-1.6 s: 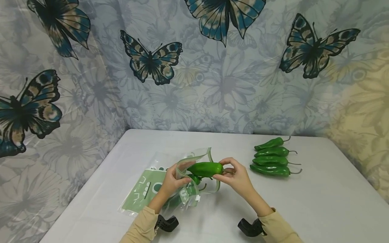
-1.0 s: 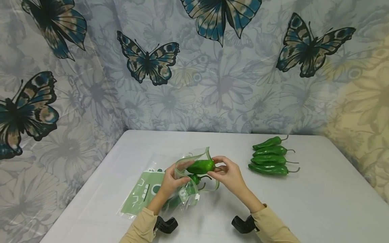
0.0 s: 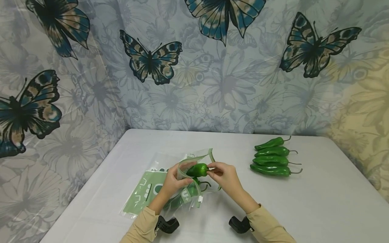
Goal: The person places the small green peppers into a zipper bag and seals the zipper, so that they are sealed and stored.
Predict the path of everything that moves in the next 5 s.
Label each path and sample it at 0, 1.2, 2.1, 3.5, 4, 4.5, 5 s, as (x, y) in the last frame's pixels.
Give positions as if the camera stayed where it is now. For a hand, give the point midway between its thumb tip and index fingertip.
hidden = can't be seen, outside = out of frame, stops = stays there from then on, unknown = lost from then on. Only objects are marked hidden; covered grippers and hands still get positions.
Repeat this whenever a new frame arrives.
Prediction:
right hand: (212, 171) (202, 173) (205, 177) (262, 172) (277, 165) (285, 166) (290, 169)

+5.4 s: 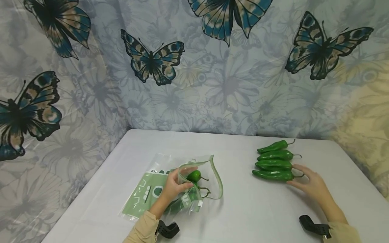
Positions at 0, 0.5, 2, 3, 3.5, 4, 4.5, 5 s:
green pepper: (274, 175) (273, 174) (268, 175) (275, 173) (277, 172) (278, 174) (274, 172) (266, 172)
right hand: (297, 173) (299, 174) (291, 179) (296, 175) (295, 172) (297, 173) (293, 170) (287, 170)

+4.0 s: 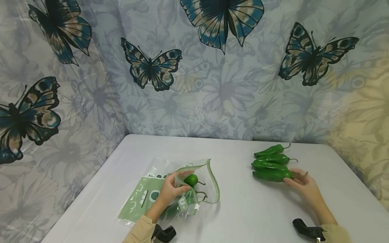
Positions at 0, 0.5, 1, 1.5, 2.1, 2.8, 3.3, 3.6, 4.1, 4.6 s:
green pepper: (274, 175) (268, 174) (261, 174) (254, 177) (245, 182) (238, 182) (233, 182) (229, 183) (221, 182) (212, 181)
right hand: (292, 175) (288, 172) (282, 172) (273, 172) (263, 176) (256, 177) (251, 178) (248, 178) (239, 177) (230, 176)

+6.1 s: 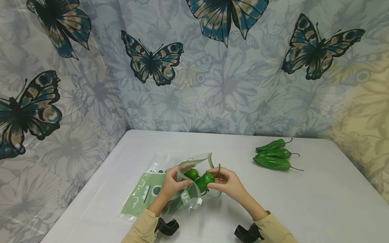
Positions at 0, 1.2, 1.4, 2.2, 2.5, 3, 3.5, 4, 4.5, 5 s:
green pepper: (203, 182) (197, 181) (196, 181) (194, 181) (193, 184) (191, 186) (192, 188) hidden hidden hidden
right hand: (213, 179) (204, 181) (203, 182) (200, 181) (199, 185) (197, 185) (201, 185) (215, 181) (239, 175) (268, 160)

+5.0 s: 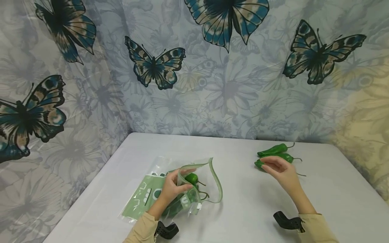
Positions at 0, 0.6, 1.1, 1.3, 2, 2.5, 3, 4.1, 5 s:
green pepper: (264, 166) (264, 166) (264, 166) (264, 166) (264, 166) (274, 168) (273, 169) (268, 169) (258, 165)
right hand: (269, 164) (279, 162) (284, 160) (286, 162) (288, 169) (291, 171) (292, 173) (287, 172) (280, 163)

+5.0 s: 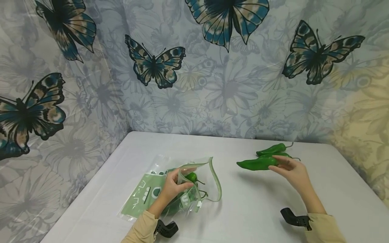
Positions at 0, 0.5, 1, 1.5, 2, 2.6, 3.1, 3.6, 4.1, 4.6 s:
green pepper: (258, 163) (246, 166) (230, 175) (220, 176) (206, 173) (202, 173) (199, 176) (197, 176) (193, 176) (191, 176)
right hand: (279, 163) (268, 163) (249, 171) (239, 174) (224, 171) (214, 171) (210, 177) (207, 178) (202, 177) (200, 175)

